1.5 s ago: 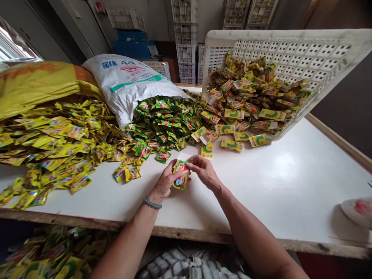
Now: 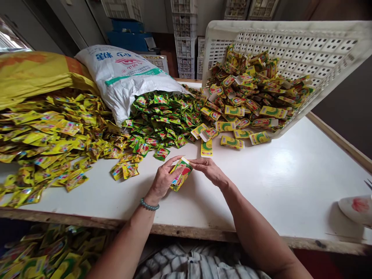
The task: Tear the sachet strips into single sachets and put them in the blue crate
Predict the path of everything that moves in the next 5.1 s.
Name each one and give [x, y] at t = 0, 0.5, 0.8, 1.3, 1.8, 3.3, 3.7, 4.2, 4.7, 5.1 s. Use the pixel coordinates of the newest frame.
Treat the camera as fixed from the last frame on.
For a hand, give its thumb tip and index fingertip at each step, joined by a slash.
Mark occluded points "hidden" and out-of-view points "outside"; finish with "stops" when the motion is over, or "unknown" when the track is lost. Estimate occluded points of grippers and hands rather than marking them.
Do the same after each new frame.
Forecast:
small yellow printed carton: [181, 174] [177, 173] [159, 180] hidden hidden hidden hidden hidden hidden hidden
small yellow printed carton: [206, 146] [206, 146] [206, 146] [189, 159] [184, 181] [184, 181] [186, 175] [184, 171] [184, 174] [182, 175]
green sachet: [162, 153] [162, 153] [162, 153] [162, 153] [161, 156] [194, 160] [205, 152] [201, 160] [195, 162] [191, 162]
yellow sachet: hidden hidden hidden hidden [140, 161] [184, 161] hidden hidden hidden hidden
left hand: [186, 167]/[183, 156] [185, 166]/[182, 155] [163, 174]/[160, 164] [111, 176]/[104, 184] [143, 165]/[139, 164] [184, 168]/[185, 159] [177, 176]/[189, 170] [188, 170]/[186, 167] [189, 174]/[189, 166] [187, 167]/[187, 164]
right hand: [190, 165]/[182, 163] [180, 167]/[178, 157] [191, 156]/[189, 151] [180, 168]/[185, 170] [162, 152]/[167, 151] [192, 157]/[194, 157] [204, 148]/[205, 149] [198, 157]/[201, 158] [193, 161]/[196, 161] [193, 162]/[193, 161]

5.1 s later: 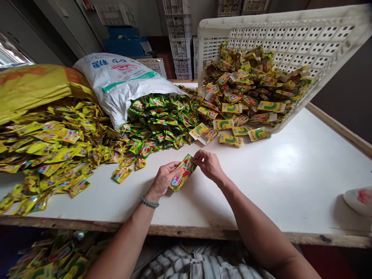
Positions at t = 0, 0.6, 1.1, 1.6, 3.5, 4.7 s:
green sachet: hidden hidden hidden hidden [171, 141] [200, 163]
left hand: [185, 168]/[185, 164] [178, 161]/[171, 153] [181, 167]/[176, 160] [177, 166]/[171, 160] unknown
right hand: [191, 162]/[191, 161] [184, 159]/[185, 154] [180, 164]/[182, 159] [179, 165]/[183, 168] [163, 142]/[166, 143] [198, 164]/[200, 162]

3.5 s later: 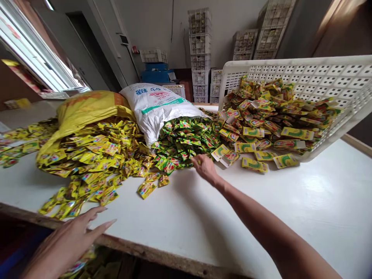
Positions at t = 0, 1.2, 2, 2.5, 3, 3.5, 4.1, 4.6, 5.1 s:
yellow sachet: hidden [204, 188] [213, 198] [214, 201] [212, 195] [225, 182] [222, 191] [237, 194] [241, 172]
green sachet: [196, 160] [224, 187] [222, 190] [218, 193] [213, 189] [227, 178] [222, 189] [239, 193] [245, 170]
right hand: [190, 161]/[190, 162] [223, 188]/[224, 186] [218, 190]/[219, 187] [217, 194]/[217, 189] [214, 188]/[221, 190] [223, 182]/[232, 185] [219, 196]/[229, 194] [244, 194]/[234, 190] [244, 173]/[241, 171]

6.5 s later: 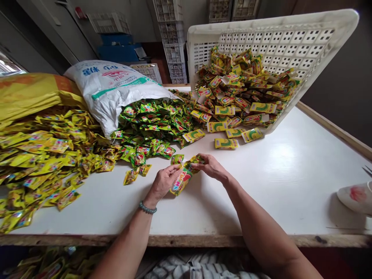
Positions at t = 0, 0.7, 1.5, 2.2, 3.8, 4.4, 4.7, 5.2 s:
small yellow printed carton: [181, 181] [180, 180] [177, 176] [173, 181] hidden hidden hidden hidden
green sachet: [196, 161] [189, 164] hidden hidden hidden hidden hidden hidden
green sachet: [177, 159] [177, 159] [177, 159] [177, 159] [175, 164] [173, 169] [179, 170] [183, 168]
yellow sachet: hidden hidden hidden hidden hidden [148, 176] [172, 173] [177, 169]
left hand: [184, 170]/[184, 167] [189, 176]/[185, 165] [182, 170]/[174, 159] [176, 169]/[168, 163] [76, 213]/[71, 214] [146, 172]/[145, 169] [177, 165]/[176, 164] [186, 175]/[180, 162]
right hand: [189, 165]/[194, 165] [184, 163]/[192, 167] [182, 162]/[183, 162] [178, 167]/[179, 171] [174, 177]/[171, 172] [175, 169]/[182, 169] [177, 169]/[184, 167] [184, 162]/[188, 160]

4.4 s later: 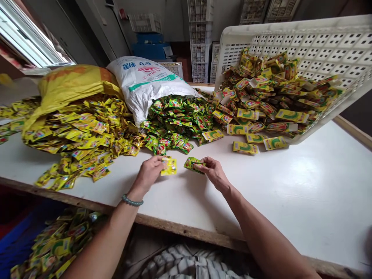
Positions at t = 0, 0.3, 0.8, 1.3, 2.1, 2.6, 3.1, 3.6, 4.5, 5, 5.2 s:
small yellow printed carton: [245, 148] [245, 148] [245, 148] [245, 148] [245, 148] [245, 146] [232, 146] [236, 142] [197, 171] stops
green sachet: [194, 164] [199, 166] [202, 165] [199, 162] [200, 161] [194, 163] [192, 163] [192, 164] hidden hidden hidden
yellow sachet: [169, 166] [192, 168] [196, 165] [192, 166] [195, 162] [250, 146] [237, 145] [240, 142] [217, 160] [208, 160] [205, 162]
left hand: [168, 163]/[167, 159] [198, 161]/[195, 160] [204, 171]/[199, 159] [197, 162]/[193, 160] [195, 161]/[194, 160] [197, 161]/[192, 161] [196, 161]/[193, 154] [196, 160]/[192, 151] [200, 169]/[198, 164] [205, 173]/[203, 164] [203, 170]/[201, 164]
right hand: [195, 164]/[201, 166] [197, 165]/[202, 164] [204, 159]/[208, 158] [198, 162]/[201, 162] [196, 162]/[201, 161] [243, 145]/[243, 146] [230, 145]/[229, 145] [234, 139]/[233, 143] [212, 162]/[212, 163] [208, 158]/[209, 162] [206, 157]/[207, 162]

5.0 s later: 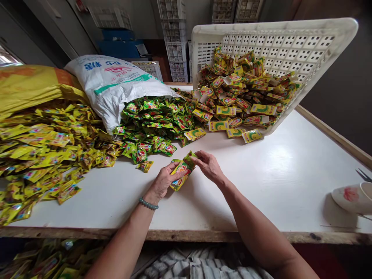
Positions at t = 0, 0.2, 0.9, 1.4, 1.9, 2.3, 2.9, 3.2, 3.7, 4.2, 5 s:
small yellow printed carton: [181, 175] [179, 175] [175, 170] [175, 175] [177, 178] [177, 179] [171, 176] hidden hidden hidden hidden
small yellow printed carton: [195, 134] [195, 134] [195, 134] [195, 134] [195, 134] [195, 134] [195, 134] [195, 134] [195, 134] [127, 158] [158, 177]
yellow sachet: [145, 166] [145, 166] [145, 166] [145, 166] [145, 166] [145, 166] [145, 166] [145, 166] [143, 166] [140, 166] [175, 168]
left hand: [188, 173]/[187, 165] [186, 171]/[185, 165] [178, 161]/[172, 154] [181, 167]/[177, 160] [182, 168]/[173, 159] [182, 169]/[176, 161] [177, 164]/[178, 158] unknown
right hand: [190, 159]/[192, 161] [188, 158]/[190, 162] [184, 161]/[184, 157] [183, 164]/[185, 168] [182, 164]/[183, 169] [183, 166]/[182, 167] [175, 171]/[173, 164] [185, 154]/[184, 151] [190, 138]/[190, 141] [144, 145]/[150, 156] [174, 162]/[178, 165]

